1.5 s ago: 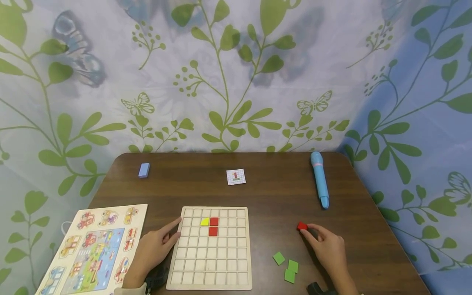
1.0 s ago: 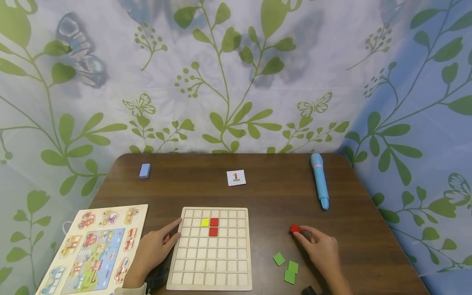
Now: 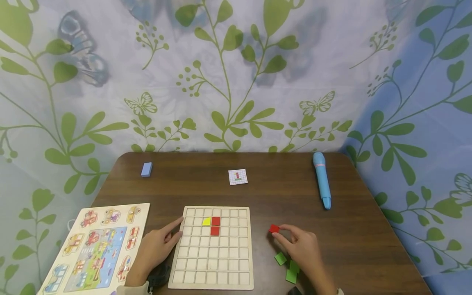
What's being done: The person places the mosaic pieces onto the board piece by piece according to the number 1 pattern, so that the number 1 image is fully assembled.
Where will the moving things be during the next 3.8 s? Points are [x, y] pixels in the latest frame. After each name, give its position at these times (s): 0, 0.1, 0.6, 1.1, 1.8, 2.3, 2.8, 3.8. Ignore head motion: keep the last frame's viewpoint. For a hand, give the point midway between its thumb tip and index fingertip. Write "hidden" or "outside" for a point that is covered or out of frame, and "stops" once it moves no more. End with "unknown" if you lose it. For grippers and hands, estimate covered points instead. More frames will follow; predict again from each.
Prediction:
red square mosaic tile: [274, 229] [272, 228] [260, 222] [250, 222] [232, 230] [220, 239] [214, 241] [214, 241]
right hand: [280, 234] [278, 233] [265, 227] [255, 227] [236, 235] [224, 245] [218, 245] [218, 243]

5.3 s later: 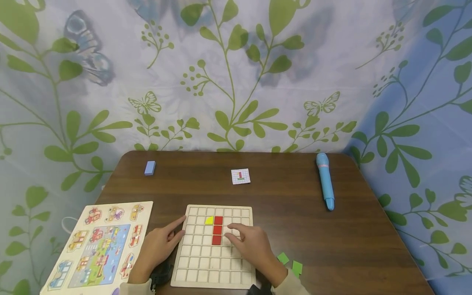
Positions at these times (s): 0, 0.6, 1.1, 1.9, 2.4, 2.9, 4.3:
green square mosaic tile: [297, 267] [297, 267] [297, 267] [297, 267] [297, 267] [297, 265] [256, 246]
right hand: [229, 233] [270, 240] [287, 253] [304, 269] [303, 272] [304, 271] [260, 251]

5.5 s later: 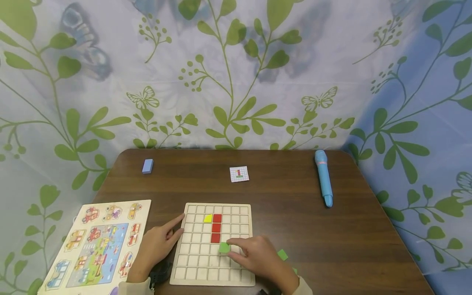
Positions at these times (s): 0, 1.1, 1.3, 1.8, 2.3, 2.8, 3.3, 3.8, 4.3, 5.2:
green square mosaic tile: [224, 247] [206, 249] stops
right hand: [229, 252] [211, 253] [210, 253] [210, 251] [209, 251] [210, 251] [223, 247] [266, 249] [291, 262] [296, 276]

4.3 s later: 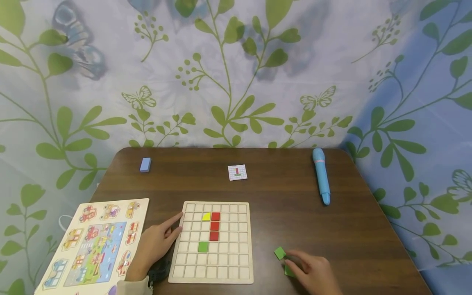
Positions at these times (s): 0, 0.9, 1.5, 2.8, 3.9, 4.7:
green square mosaic tile: [288, 271] [290, 270] [290, 269] [260, 256] [234, 249] [219, 248]
right hand: [289, 260] [294, 274] [295, 274] [264, 260] [237, 253] [224, 252]

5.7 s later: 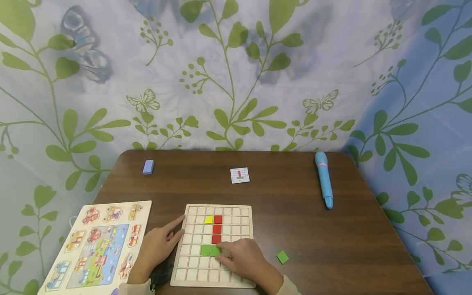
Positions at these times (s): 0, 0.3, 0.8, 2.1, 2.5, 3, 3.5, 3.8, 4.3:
right hand: [220, 254] [221, 253] [220, 253] [263, 247] [284, 251] [289, 258] [288, 260] [289, 259] [291, 257]

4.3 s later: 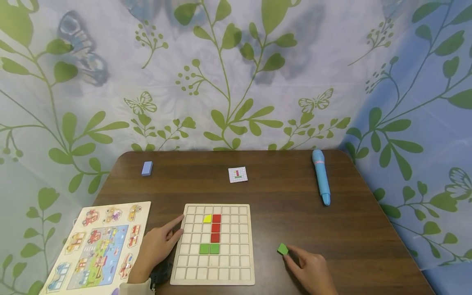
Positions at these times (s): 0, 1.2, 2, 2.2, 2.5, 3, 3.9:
green square mosaic tile: [282, 249] [258, 239] [243, 240] [239, 243] [233, 245] [228, 246] [225, 249]
right hand: [289, 254] [264, 243] [248, 245] [243, 246] [238, 248] [233, 250] [230, 251]

